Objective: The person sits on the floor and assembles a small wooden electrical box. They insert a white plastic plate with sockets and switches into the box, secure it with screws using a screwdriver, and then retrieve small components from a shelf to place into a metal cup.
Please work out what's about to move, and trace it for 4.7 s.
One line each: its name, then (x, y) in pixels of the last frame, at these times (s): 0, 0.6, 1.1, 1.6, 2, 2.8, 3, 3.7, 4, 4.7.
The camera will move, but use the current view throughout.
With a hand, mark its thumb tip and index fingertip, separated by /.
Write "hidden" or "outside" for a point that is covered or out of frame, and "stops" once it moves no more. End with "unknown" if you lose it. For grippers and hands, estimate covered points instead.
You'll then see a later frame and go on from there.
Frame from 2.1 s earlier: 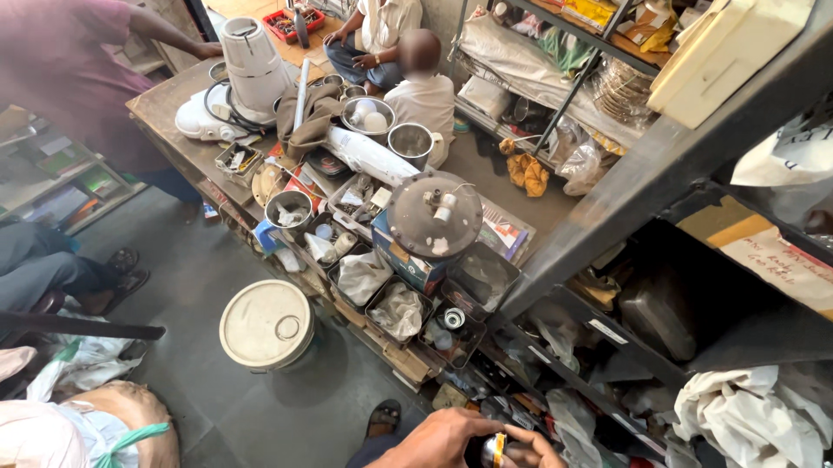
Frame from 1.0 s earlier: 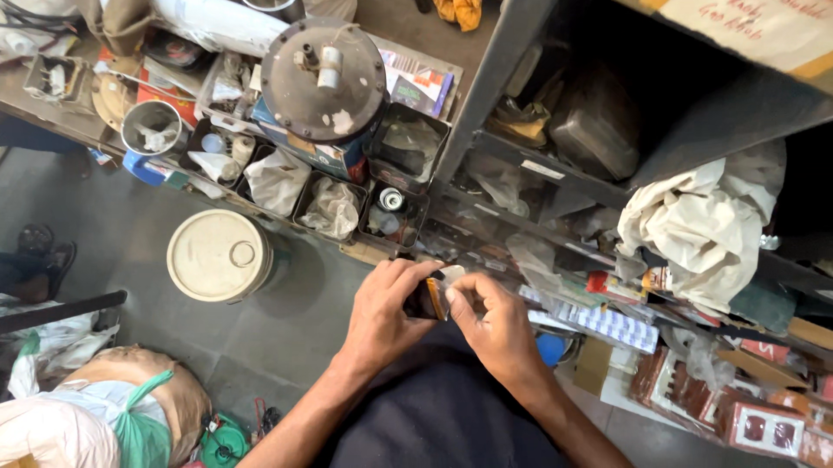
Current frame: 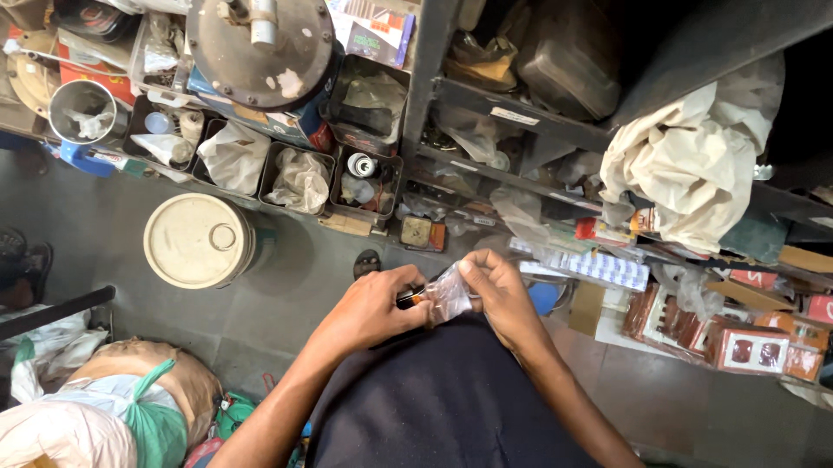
small black and orange box: (411, 298) (428, 319) hidden hidden hidden hidden hidden hidden hidden hidden
small brass bushings: hidden hidden (444, 298) (456, 276) hidden hidden hidden hidden hidden hidden
left hand: (426, 306)/(419, 288) (443, 295)/(426, 300) (447, 326)/(421, 316) (450, 298)/(429, 297) (445, 304)/(449, 286) outside outside outside outside outside
right hand: (465, 264)/(461, 268) (473, 265)/(443, 278) (465, 262)/(435, 277) (454, 253)/(438, 274) (450, 267)/(447, 260) (443, 231)/(442, 229) (442, 227)/(441, 229) (450, 211)/(448, 215) (442, 222)/(441, 226) (445, 221)/(446, 225)

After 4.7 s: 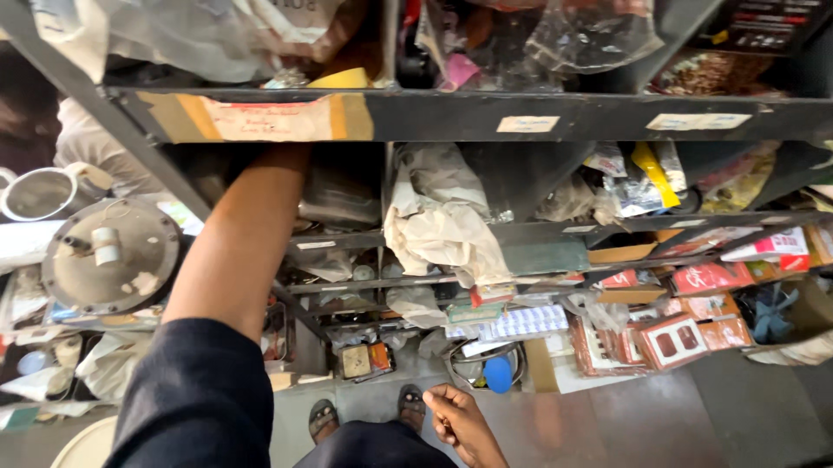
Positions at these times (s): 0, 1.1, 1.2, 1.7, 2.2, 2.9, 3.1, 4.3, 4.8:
small red and metal part: hidden (420, 378) (418, 345) hidden hidden hidden hidden hidden hidden
clear plastic bag of spare parts: hidden hidden hidden hidden (502, 280) (473, 296) (454, 291) (469, 283) hidden
left hand: (331, 76)/(327, 80) (416, 345)/(437, 356) (416, 343)/(439, 364) (422, 346)/(419, 363) (458, 318)/(452, 313) (454, 291)/(459, 305) (446, 297)/(452, 310) (472, 278)/(470, 285) (488, 308)/(482, 304)
right hand: (429, 394)/(430, 398) (454, 385)/(453, 380) (432, 387)/(433, 375) (503, 283)/(512, 276) (481, 293)/(482, 290) (485, 308)/(503, 276) (474, 310)/(470, 276) (496, 283)/(499, 269) (521, 330)/(525, 321)

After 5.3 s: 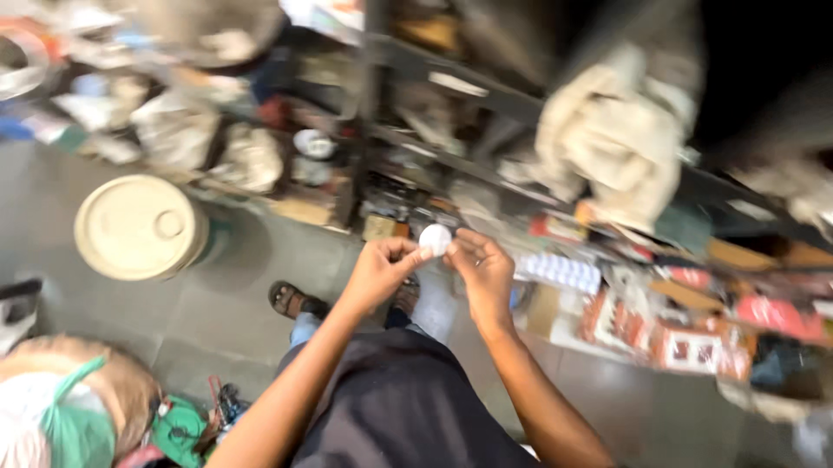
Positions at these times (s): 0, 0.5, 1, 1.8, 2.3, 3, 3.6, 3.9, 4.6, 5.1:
round white plastic cap: (435, 239) outside outside outside hidden hidden outside outside outside outside
left hand: (424, 251)/(422, 258) outside outside outside outside outside outside outside outside outside
right hand: (453, 251)/(458, 236) outside outside outside outside outside outside outside outside outside

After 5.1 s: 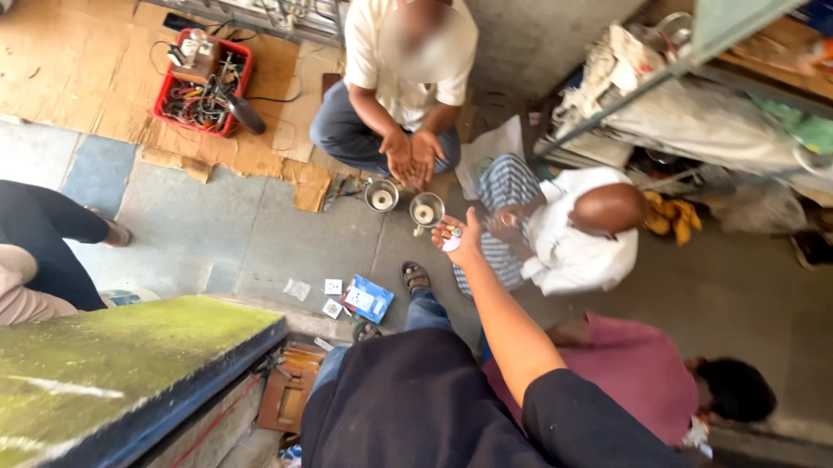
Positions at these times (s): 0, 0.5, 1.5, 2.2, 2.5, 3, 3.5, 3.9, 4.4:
round white plastic cap: (450, 243) (417, 182) stops
left hand: (282, 415)/(289, 416) (301, 395)/(306, 394) (362, 448)/(372, 447) (386, 420)/(386, 414) (353, 466)/(357, 463) (340, 439)/(343, 435) (347, 458)/(351, 456) (351, 450)/(354, 448) (367, 467)/(369, 463)
right hand: (474, 206)/(442, 216) (426, 232)/(436, 233) (437, 281)/(442, 283) (446, 342)/(452, 336) (455, 327)/(461, 325) (476, 323)/(478, 324) (478, 322)/(479, 322) (471, 319)/(473, 317) (457, 322)/(460, 316)

